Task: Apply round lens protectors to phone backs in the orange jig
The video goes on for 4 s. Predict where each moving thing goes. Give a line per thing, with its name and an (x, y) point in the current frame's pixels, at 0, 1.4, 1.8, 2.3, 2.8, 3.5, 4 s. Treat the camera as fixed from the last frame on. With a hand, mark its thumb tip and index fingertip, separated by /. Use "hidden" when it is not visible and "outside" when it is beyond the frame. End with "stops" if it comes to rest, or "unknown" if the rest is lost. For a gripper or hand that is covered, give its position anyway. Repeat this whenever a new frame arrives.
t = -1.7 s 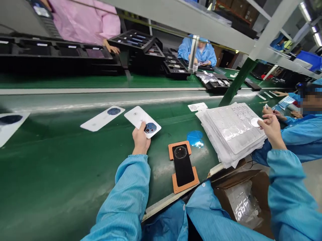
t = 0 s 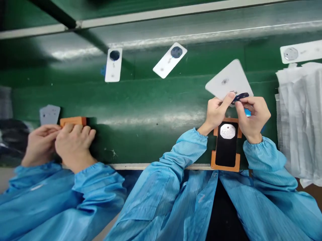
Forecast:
white phone back: (229, 83) (208, 95) (226, 145) (226, 142) (226, 145) (269, 139) (273, 140)
round blue film: (241, 97) (256, 117) hidden hidden hidden hidden hidden
left hand: (235, 93)/(237, 98) (216, 102)/(217, 93) (221, 148)/(237, 141) (218, 142)/(225, 134) (217, 147)/(225, 139) (247, 160)/(240, 154) (251, 160)/(247, 161)
right hand: (238, 104)/(239, 103) (260, 116)/(260, 118) (247, 149)/(239, 142) (239, 144)/(230, 135) (236, 151)/(230, 136) (265, 145)/(256, 143) (257, 146)/(249, 133)

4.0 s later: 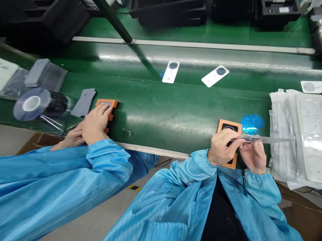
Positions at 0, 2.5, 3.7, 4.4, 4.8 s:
white phone back: (264, 139) (300, 78) stops
white phone back: (215, 76) (209, 101) (215, 121) (212, 118) (226, 126)
round white lens protector: hidden (295, 166) (239, 132) stops
round blue film: (221, 71) (211, 110) (225, 129) (222, 129) (237, 125)
left hand: (245, 140)/(242, 142) (210, 87)/(212, 88) (225, 126)/(220, 126) (223, 122)/(218, 123) (227, 129)/(231, 126)
right hand: (251, 142)/(245, 131) (285, 155)/(274, 155) (238, 143)/(235, 140) (231, 139)/(228, 137) (236, 129)/(235, 130)

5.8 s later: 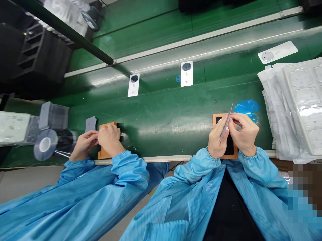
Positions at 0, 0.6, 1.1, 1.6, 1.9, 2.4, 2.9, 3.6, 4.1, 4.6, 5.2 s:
white phone back: (227, 120) (223, 120) (222, 132) (227, 135) (225, 136) (225, 136) (249, 124) (269, 59) stops
white phone back: (187, 74) (187, 74) (187, 74) (187, 74) (187, 74) (187, 74) (187, 74) (207, 66) (217, 62) (200, 66) (193, 115)
round white lens protector: hidden hidden hidden hidden hidden hidden hidden hidden hidden outside (228, 122)
round blue film: hidden (232, 114) (250, 114) hidden hidden hidden hidden hidden hidden hidden hidden
round blue film: (187, 66) (187, 66) (187, 66) (187, 66) (187, 66) (187, 66) (187, 66) (207, 59) (217, 53) (211, 65) (198, 120)
left hand: (227, 131)/(229, 116) (222, 125)/(227, 117) (218, 135)/(224, 124) (216, 134)/(222, 126) (217, 135)/(224, 126) (215, 144)/(223, 130) (225, 130)/(224, 131) (216, 77)/(207, 67) (226, 57)/(212, 58) (186, 62)/(189, 64) (181, 103)/(188, 102)
right hand: (231, 119)/(227, 119) (234, 120)/(232, 121) (258, 121)/(252, 114) (236, 134)/(227, 127) (232, 135)/(224, 124) (237, 143)/(225, 133) (240, 128)/(241, 126) (231, 111)/(232, 109) outside outside (238, 129)/(230, 126)

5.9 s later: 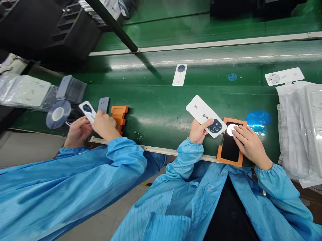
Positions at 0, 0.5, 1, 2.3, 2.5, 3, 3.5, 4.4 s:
white phone back: (206, 116) (218, 119) (229, 125) (235, 128) (239, 124) (233, 121) (219, 113) (234, 141)
round blue film: (215, 126) (228, 127) hidden hidden hidden (243, 117) (257, 123) hidden
left hand: (214, 120)/(212, 119) (226, 121)/(222, 124) (230, 127)/(234, 131) (238, 134)/(241, 124) (238, 134)/(242, 124) (231, 126)/(234, 121) (217, 114)/(219, 111) (224, 138)/(233, 134)
right hand: (236, 139)/(231, 132) (238, 136)/(235, 133) (240, 127)/(239, 128) (243, 126)/(240, 125) (244, 125)/(242, 127) (245, 124)/(243, 124) (260, 126)/(261, 128) (248, 141)/(237, 134)

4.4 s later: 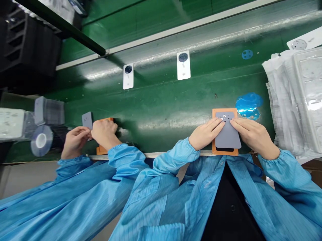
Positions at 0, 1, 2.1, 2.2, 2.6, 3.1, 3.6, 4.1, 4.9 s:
white phone back: (227, 131) (226, 132) (257, 51) stops
white phone back: (184, 65) (184, 65) (197, 61) (201, 58) (205, 53) (196, 67) (201, 133) (191, 114) (215, 122)
round white lens protector: hidden hidden hidden hidden hidden outside (230, 118) (223, 120) (223, 123)
round blue film: (183, 58) (183, 58) (196, 53) (200, 50) (205, 43) (207, 72) (203, 146) (199, 120) (228, 116)
left hand: (216, 130)/(225, 124) (215, 144)/(222, 128) (209, 61)/(195, 57) (211, 61)/(196, 58) (215, 52)/(203, 46) (184, 55)/(185, 56) (196, 109)/(196, 111) (192, 115)/(192, 112) (220, 120)/(222, 118)
right hand: (240, 128)/(228, 124) (237, 140)/(224, 132) (234, 154)/(230, 146) (243, 167)/(238, 157) outside outside (235, 123)/(228, 121) (223, 130)/(219, 124) (226, 122)/(226, 121)

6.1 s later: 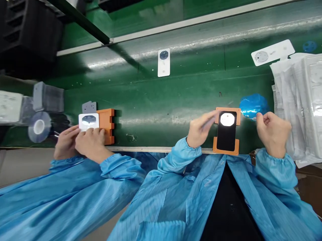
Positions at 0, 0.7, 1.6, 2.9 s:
white phone back: (210, 120) (229, 130) (227, 131) (258, 128)
left hand: (214, 122)/(218, 112) (222, 133)/(229, 127) (217, 137)/(226, 127) (243, 134)/(244, 133)
right hand: (259, 116)/(259, 123) (242, 137)/(232, 129) (238, 140)/(229, 124) (260, 129)/(246, 120)

